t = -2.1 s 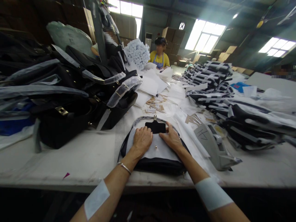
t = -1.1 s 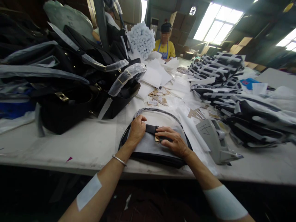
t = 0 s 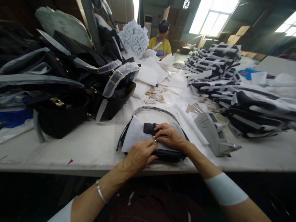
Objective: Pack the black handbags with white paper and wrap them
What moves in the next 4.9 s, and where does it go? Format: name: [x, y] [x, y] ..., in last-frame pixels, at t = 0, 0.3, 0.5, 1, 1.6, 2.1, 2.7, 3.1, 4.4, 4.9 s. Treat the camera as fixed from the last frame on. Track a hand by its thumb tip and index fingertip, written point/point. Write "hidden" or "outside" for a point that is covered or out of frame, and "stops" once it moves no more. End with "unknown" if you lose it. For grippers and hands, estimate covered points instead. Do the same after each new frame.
black handbag with white paper under its clasp: [154, 137] [153, 137] [152, 137] [153, 138] [154, 136] [155, 136] [155, 135] [155, 135] [157, 128] [157, 126]
white foam pad: [193, 127] [193, 127] [193, 127] [193, 127] [193, 127] [193, 127] [193, 127] [191, 124] [164, 144] [156, 142]
left hand: [155, 158]/[158, 150] [154, 158]/[159, 148] [155, 158]/[159, 146] [152, 157]/[159, 148] [153, 153]/[160, 145] [151, 152]/[162, 148] [153, 155]/[163, 150] [152, 154]/[163, 149] [161, 140]/[168, 136] [161, 139]/[169, 135]
right hand: [156, 139]/[155, 139] [155, 142]/[151, 142] [155, 141]/[151, 142] [155, 140]/[156, 144] [169, 155]/[160, 145] [168, 148]/[163, 142] [174, 151]/[168, 139] [192, 125]/[190, 124] [153, 147]/[152, 146] [165, 141]/[163, 142]

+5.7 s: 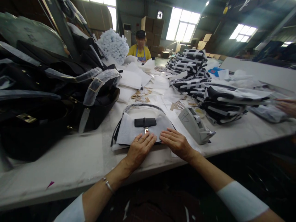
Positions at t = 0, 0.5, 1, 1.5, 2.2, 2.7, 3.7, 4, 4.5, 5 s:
black handbag with white paper under its clasp: [145, 129] [146, 130] [146, 129] [145, 125] [140, 125] [133, 115] [127, 113] [125, 114] [138, 118] [145, 123]
white foam pad: [142, 144] [144, 145] [144, 146] [143, 138] [135, 136] [137, 121] [129, 117] [126, 117] [138, 122] [141, 133]
translucent white paper strip: hidden hidden hidden hidden hidden [169, 117] [166, 118] [158, 123] [161, 136] [167, 141]
left hand: [150, 144]/[156, 138] [152, 142]/[156, 136] [153, 140]/[156, 134] [154, 133]/[155, 130] [144, 131]/[148, 127] [131, 123]/[133, 118] [126, 121]/[126, 117] [126, 121]/[123, 117] [141, 122]/[143, 117] [150, 129]/[155, 124]
right hand: [163, 141]/[157, 138] [164, 144]/[159, 137] [160, 138]/[157, 133] [161, 133]/[157, 126] [152, 132]/[148, 127] [170, 139]/[170, 126] [169, 122]/[167, 122] [157, 143]/[154, 138] [158, 149]/[157, 132] [170, 143]/[171, 148]

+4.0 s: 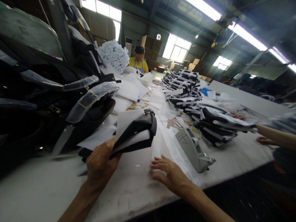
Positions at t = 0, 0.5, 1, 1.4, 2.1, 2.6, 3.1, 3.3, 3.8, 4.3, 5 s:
black handbag with white paper under its clasp: [120, 136] [135, 141] [142, 146] [142, 146] [141, 146] [142, 147] stops
white foam pad: [122, 145] [137, 151] [137, 160] [127, 168] stops
translucent white paper strip: [157, 146] [158, 161] [165, 169] [160, 192] [161, 187] stops
left hand: [121, 145]/[118, 140] [138, 147]/[142, 140] [147, 154]/[153, 148] [148, 162]/[155, 156] [148, 162]/[154, 156] [147, 164]/[153, 159] [151, 173]/[154, 160] [151, 174]/[154, 161] [156, 159]/[152, 163] [154, 161]/[155, 162] [155, 161]/[156, 163]
right hand: [154, 173]/[151, 165] [155, 180]/[153, 157] [171, 174]/[170, 180] [173, 191]/[176, 200] [173, 193]/[165, 189] [157, 160]/[153, 161] [162, 166]/[157, 162] [161, 166]/[156, 161] [162, 166]/[156, 162] [162, 167]/[156, 162] [156, 134]/[153, 134]

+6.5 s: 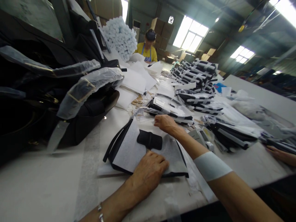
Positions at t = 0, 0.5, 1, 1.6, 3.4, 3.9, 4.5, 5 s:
translucent white paper strip: [158, 123] [162, 123] [170, 150] [166, 155] [171, 169] [174, 170] [174, 168] [171, 161]
left hand: [165, 167]/[168, 168] [165, 168]/[167, 169] [164, 166]/[165, 165] [161, 165]/[168, 160] [164, 171]/[174, 164] [167, 173]/[176, 169] [172, 185]/[176, 176] [172, 184]/[172, 173]
right hand: [155, 123]/[156, 122] [162, 114]/[163, 115] [175, 162]/[174, 164] [165, 138]/[162, 137] [153, 130]/[157, 136] [172, 157]/[166, 150] [177, 143]/[171, 142] [170, 114]/[170, 119]

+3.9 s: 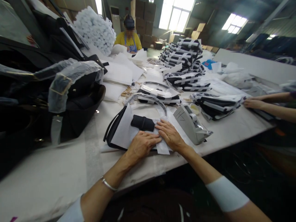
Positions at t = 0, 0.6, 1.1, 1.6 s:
translucent white paper strip: [162, 141] [161, 138] [159, 132] [160, 135]
left hand: [156, 144]/[163, 139] [159, 150]/[162, 143] [159, 149]/[159, 143] [158, 147]/[160, 142]
right hand: [159, 131]/[154, 127] [160, 119]/[156, 120] [157, 98]/[158, 103] [160, 93]/[159, 92]

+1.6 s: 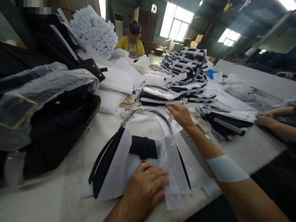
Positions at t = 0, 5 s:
right hand: [168, 108]/[166, 106] [220, 135]/[211, 132]

